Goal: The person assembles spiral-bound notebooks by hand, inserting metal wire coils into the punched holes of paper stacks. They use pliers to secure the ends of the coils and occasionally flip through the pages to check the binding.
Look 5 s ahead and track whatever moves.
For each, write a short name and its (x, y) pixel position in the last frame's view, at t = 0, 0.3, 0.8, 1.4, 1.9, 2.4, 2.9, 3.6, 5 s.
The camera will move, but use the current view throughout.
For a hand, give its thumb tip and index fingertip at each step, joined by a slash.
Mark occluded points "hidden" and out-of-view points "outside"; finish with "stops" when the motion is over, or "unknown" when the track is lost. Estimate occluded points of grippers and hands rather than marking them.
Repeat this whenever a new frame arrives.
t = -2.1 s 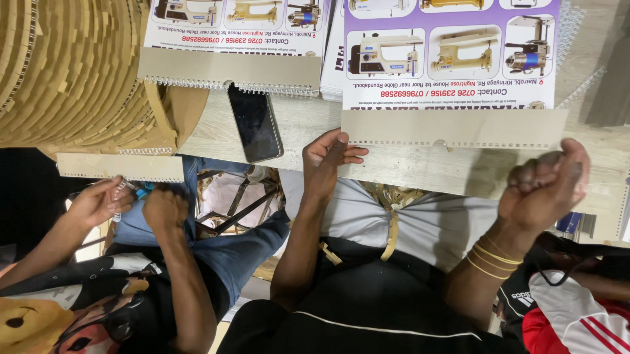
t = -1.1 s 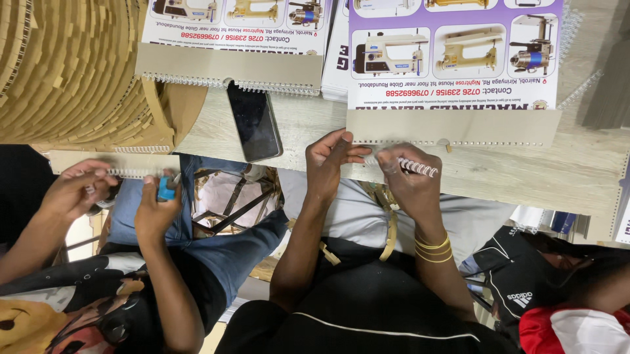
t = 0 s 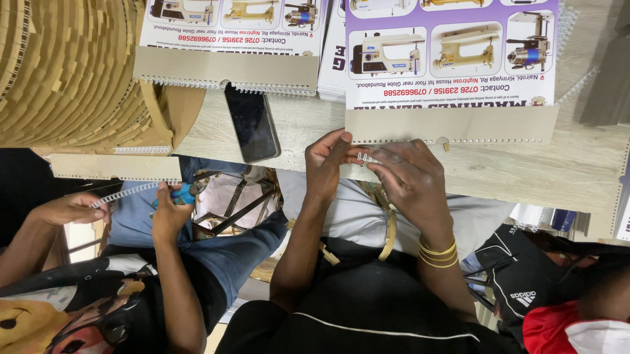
purple calendar with cardboard header: (453, 51) (451, 50) (452, 49) (451, 47) (451, 48) (448, 49) (443, 49) (423, 50) (391, 45)
white wire binding coil: (379, 159) (368, 149) (381, 145) (395, 142) (392, 143) (389, 144) (386, 143) (346, 137) (314, 130)
white wire binding coil: (577, 87) (577, 87) (577, 87) (577, 87) (577, 87) (577, 87) (577, 87) (577, 87) (516, 163)
left hand: (348, 136)/(355, 129) (348, 137)/(355, 130) (357, 143)/(358, 129) (356, 139)/(357, 128) (370, 144)/(363, 128) (361, 141)/(357, 132) (353, 133)/(349, 129) (355, 131)/(363, 150) (396, 141)/(384, 155)
right hand: (370, 161)/(366, 152) (365, 150)/(360, 149) (366, 141)/(361, 143) (384, 144)/(379, 160) (386, 138)/(389, 160) (418, 136)/(419, 157) (423, 126)/(412, 156) (530, 154)/(513, 183) (467, 164)/(477, 172)

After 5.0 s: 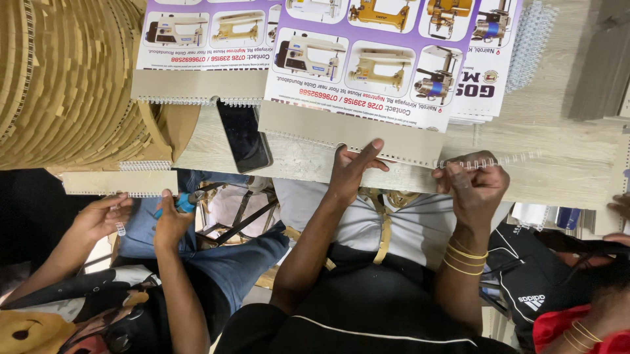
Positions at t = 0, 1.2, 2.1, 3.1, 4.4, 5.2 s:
purple calendar with cardboard header: (368, 54) (382, 54) (382, 50) (389, 51) (235, 24) (218, 17)
white wire binding coil: (300, 139) (319, 147) (325, 153) (331, 155) (183, 144) (162, 111)
white wire binding coil: (490, 161) (420, 160) (422, 157) (420, 160) (295, 135) (252, 111)
left hand: (379, 145)/(370, 159) (365, 144)/(360, 159) (386, 154)/(377, 167) (389, 157)/(377, 174) (189, 133)/(198, 139) (164, 100)/(154, 105)
right hand: (451, 164)/(461, 172) (392, 163)/(396, 167) (392, 156)/(388, 173) (468, 148)/(456, 159) (303, 128)/(292, 160) (255, 107)/(251, 125)

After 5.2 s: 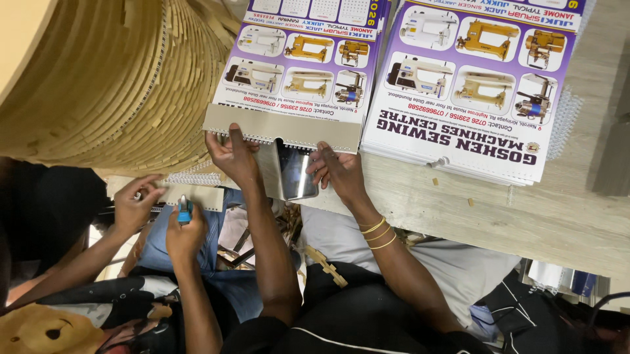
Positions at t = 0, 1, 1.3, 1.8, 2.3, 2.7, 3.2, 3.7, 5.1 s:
set of loose purple calendar sheets: (474, 67) (474, 67) (474, 67) (478, 68) (467, 63) (467, 63) (464, 62) (463, 61) (470, 61)
left hand: (233, 126)/(220, 128) (473, 166)/(479, 147) (481, 159)/(489, 142) (491, 148)/(484, 139) (481, 105)/(494, 111) (476, 111)/(490, 107) (487, 125)/(489, 101) (488, 122)/(489, 101) (499, 121)/(506, 114)
right hand: (321, 145)/(311, 159) (453, 187)/(442, 196) (547, 184)/(521, 196) (541, 161)/(520, 187) (467, 159)/(467, 179) (468, 166)/(476, 187) (471, 170)/(470, 186) (537, 174)/(536, 210) (477, 162)/(491, 190)

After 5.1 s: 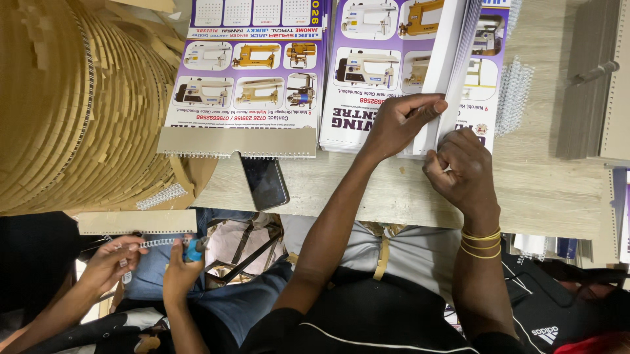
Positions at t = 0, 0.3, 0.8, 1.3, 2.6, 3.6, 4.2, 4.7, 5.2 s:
set of loose purple calendar sheets: (408, 47) (407, 47) (408, 46) (409, 46) (423, 48) (422, 95) stops
left hand: (442, 103)/(449, 96) (437, 102)/(447, 96) (432, 107)/(423, 122) (428, 108)/(434, 110) (368, 138)/(361, 162) (335, 155)/(341, 150) (332, 154)/(345, 154) (339, 156)/(347, 158) (339, 165)/(343, 181)
right hand: (430, 147)/(447, 173) (431, 144)/(449, 173) (500, 143)/(500, 155) (444, 127)/(455, 111) (456, 126)/(464, 166) (490, 172)/(482, 158) (485, 170)/(472, 172) (482, 171)/(474, 160) (482, 170)/(471, 166)

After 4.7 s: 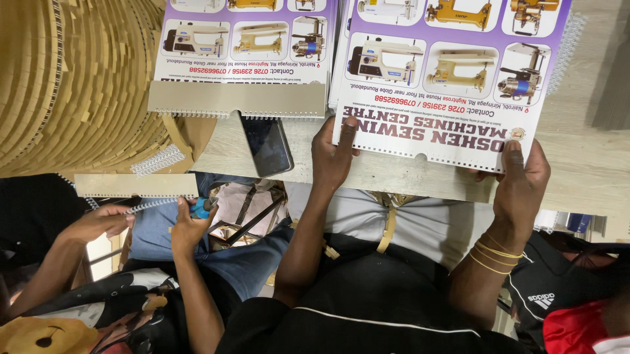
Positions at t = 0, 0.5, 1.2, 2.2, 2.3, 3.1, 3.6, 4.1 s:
set of loose purple calendar sheets: (451, 46) (450, 46) (450, 46) outside (527, 51) (498, 97) (499, 133) (472, 137)
left hand: (351, 120)/(359, 122) (351, 130)/(354, 147) (353, 136)/(359, 139) (368, 42)/outside (377, 45)/outside (377, 18)/outside (375, 115)/(369, 88) (365, 141)/(354, 136)
right hand: (512, 140)/(502, 128) (513, 139)/(499, 133) (509, 139)/(499, 139) outside outside outside outside (543, 163)/(571, 152)

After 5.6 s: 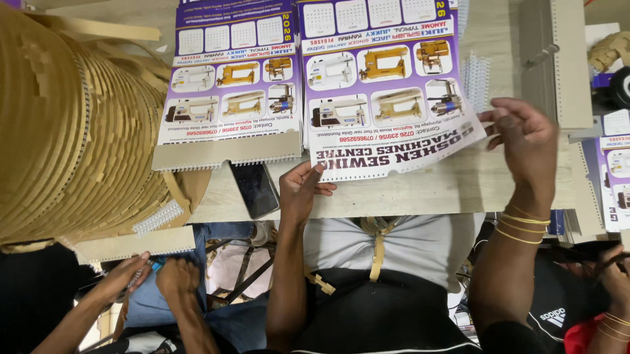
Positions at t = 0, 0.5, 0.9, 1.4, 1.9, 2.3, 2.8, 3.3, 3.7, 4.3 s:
punched cardboard strip: (571, 59) (571, 59) (572, 45) (572, 43) (571, 43) (581, 40) (576, 41) (565, 47) (570, 44) (622, 42)
right hand: (503, 108)/(497, 101) (554, 87)/(578, 98) (559, 86)/(591, 80) (564, 87)/(591, 84) (554, 87)/(586, 83) (571, 80)/(593, 76) (575, 83)/(593, 80) (549, 100)/(581, 94) (565, 99)/(596, 86) (611, 96)/(611, 102)

